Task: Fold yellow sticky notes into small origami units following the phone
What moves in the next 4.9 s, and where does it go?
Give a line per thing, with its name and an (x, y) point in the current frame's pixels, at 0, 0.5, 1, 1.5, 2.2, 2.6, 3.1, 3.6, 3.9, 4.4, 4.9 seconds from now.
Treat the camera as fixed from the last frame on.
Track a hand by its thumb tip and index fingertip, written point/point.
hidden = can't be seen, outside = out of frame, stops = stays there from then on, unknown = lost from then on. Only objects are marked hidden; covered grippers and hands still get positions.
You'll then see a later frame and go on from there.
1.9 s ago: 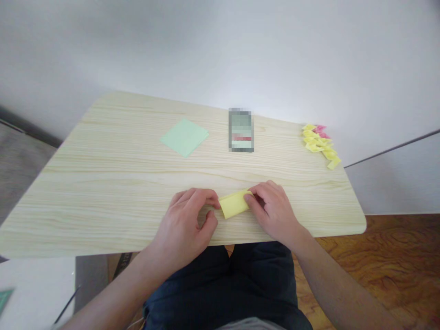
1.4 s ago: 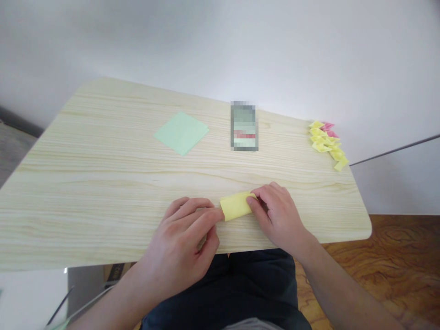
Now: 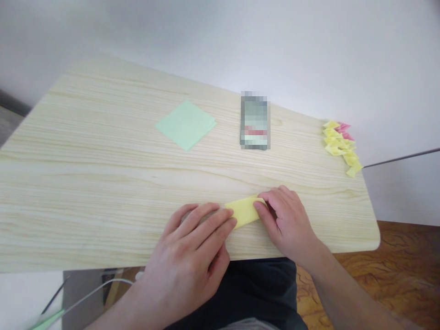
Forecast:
yellow folded sticky note: (244, 211) (244, 211) (243, 210) (244, 209) (247, 210) (248, 213) (250, 214) stops
left hand: (221, 243)/(241, 223) (222, 242)/(241, 223) (222, 241)/(241, 224) (223, 239)/(241, 225) (234, 222)/(237, 225) (233, 225)/(235, 226) (229, 229)/(235, 228) (238, 235)/(240, 224) (244, 239)/(246, 233) (238, 223)/(248, 218) (240, 224)/(246, 221)
right hand: (257, 205)/(257, 205) (256, 205)/(257, 205) (256, 205)/(259, 206) (259, 204)/(261, 188) (262, 205)/(261, 198) (249, 222)/(260, 199) (266, 217)/(267, 202) (272, 219)/(264, 213) (265, 223)/(265, 212) (259, 226)/(256, 212) (255, 227)/(253, 211)

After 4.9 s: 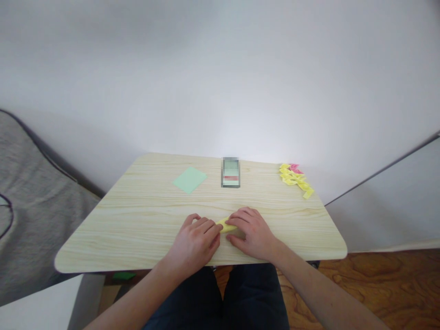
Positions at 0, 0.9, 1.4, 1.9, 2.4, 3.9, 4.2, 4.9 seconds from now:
yellow folded sticky note: (226, 226) (230, 181) (232, 188) (234, 194) (234, 187) (230, 190) stops
left hand: (218, 233)/(223, 232) (223, 180)/(224, 182) (229, 194)/(228, 187) (224, 196)/(230, 191) (227, 195)/(229, 191) (226, 191)/(225, 193) (225, 191)/(224, 190) (224, 189)/(223, 189)
right hand: (229, 237)/(227, 225) (234, 182)/(234, 181) (235, 182)/(237, 186) (233, 187)/(233, 190) (234, 186)/(237, 189) (233, 187)/(236, 180) (233, 186)/(234, 188) (233, 187)/(234, 187)

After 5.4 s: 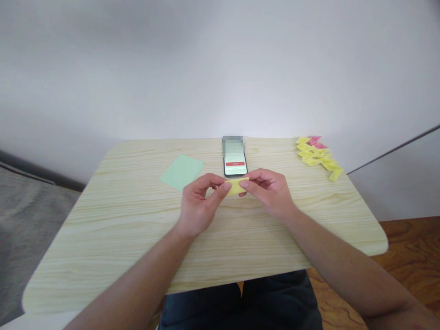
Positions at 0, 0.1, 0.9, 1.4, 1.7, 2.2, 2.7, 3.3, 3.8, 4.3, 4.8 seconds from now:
yellow folded sticky note: (236, 186) (236, 186) (239, 186) (238, 194) (234, 190) (234, 191) (234, 189) (234, 187) (234, 183) (233, 179) (247, 192)
left hand: (229, 187)/(227, 187) (230, 187)/(228, 188) (231, 189)/(230, 192) (233, 191)/(231, 194) (231, 187)/(228, 189) (231, 186)/(229, 188) (230, 183)/(228, 191) (232, 182)/(226, 196) (228, 179)/(224, 191) (223, 175)/(221, 190) (238, 195)/(237, 194)
right hand: (242, 185)/(243, 182) (242, 185)/(244, 183) (242, 185)/(243, 187) (242, 188)/(242, 192) (242, 185)/(241, 188) (241, 186)/(241, 188) (241, 183)/(242, 187) (240, 181)/(242, 188) (242, 180)/(242, 188) (246, 180)/(241, 179) (245, 185)/(246, 187)

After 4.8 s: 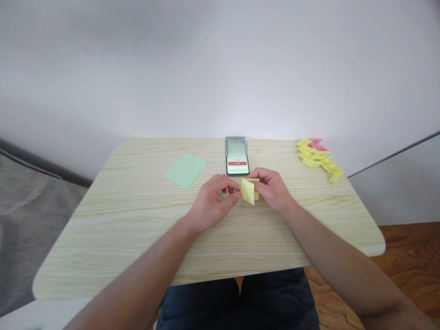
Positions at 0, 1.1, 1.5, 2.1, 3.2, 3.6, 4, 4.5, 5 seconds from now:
yellow folded sticky note: (249, 191) (246, 194) (244, 195) (240, 192) (236, 207) stops
left hand: (240, 193)/(239, 192) (235, 194)/(241, 196) (234, 197)/(238, 198) (234, 198)/(238, 198) (226, 214)/(234, 218) (222, 214)/(234, 218) (223, 217)/(236, 219) (223, 220)/(234, 220) (227, 222)/(240, 219)
right hand: (247, 183)/(248, 185) (242, 187)/(246, 178) (253, 192)/(246, 187) (246, 193)/(243, 194) (247, 212)/(244, 213) (244, 208)/(245, 207) stops

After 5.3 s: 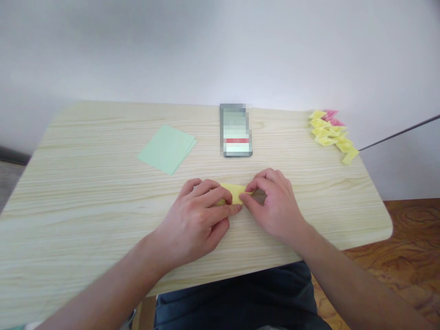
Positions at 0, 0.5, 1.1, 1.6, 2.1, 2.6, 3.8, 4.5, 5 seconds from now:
left hand: (228, 215)/(242, 212) (227, 216)/(243, 213) (228, 216)/(242, 212) (233, 209)/(238, 211) (235, 203)/(236, 203) (236, 203)/(237, 201) (217, 206)/(235, 204) (233, 197)/(231, 200) (232, 195)/(228, 198)
right hand: (245, 195)/(249, 193) (244, 194)/(249, 191) (249, 193)/(247, 191) (247, 192)/(246, 193) (249, 193)/(247, 192) (256, 191)/(247, 191) (246, 199)/(241, 199) (249, 202)/(243, 203) (243, 204)/(244, 205)

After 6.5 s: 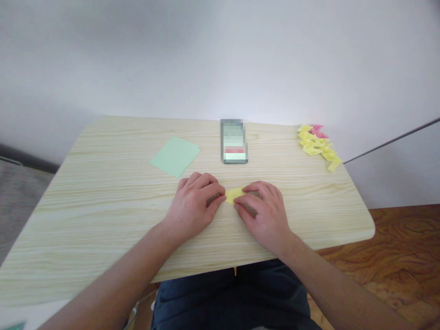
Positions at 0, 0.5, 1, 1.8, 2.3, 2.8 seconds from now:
right hand: (239, 205)/(236, 203) (238, 203)/(234, 201) (236, 202)/(235, 201) (241, 213)/(241, 203) (244, 225)/(241, 206) (243, 229)/(239, 209)

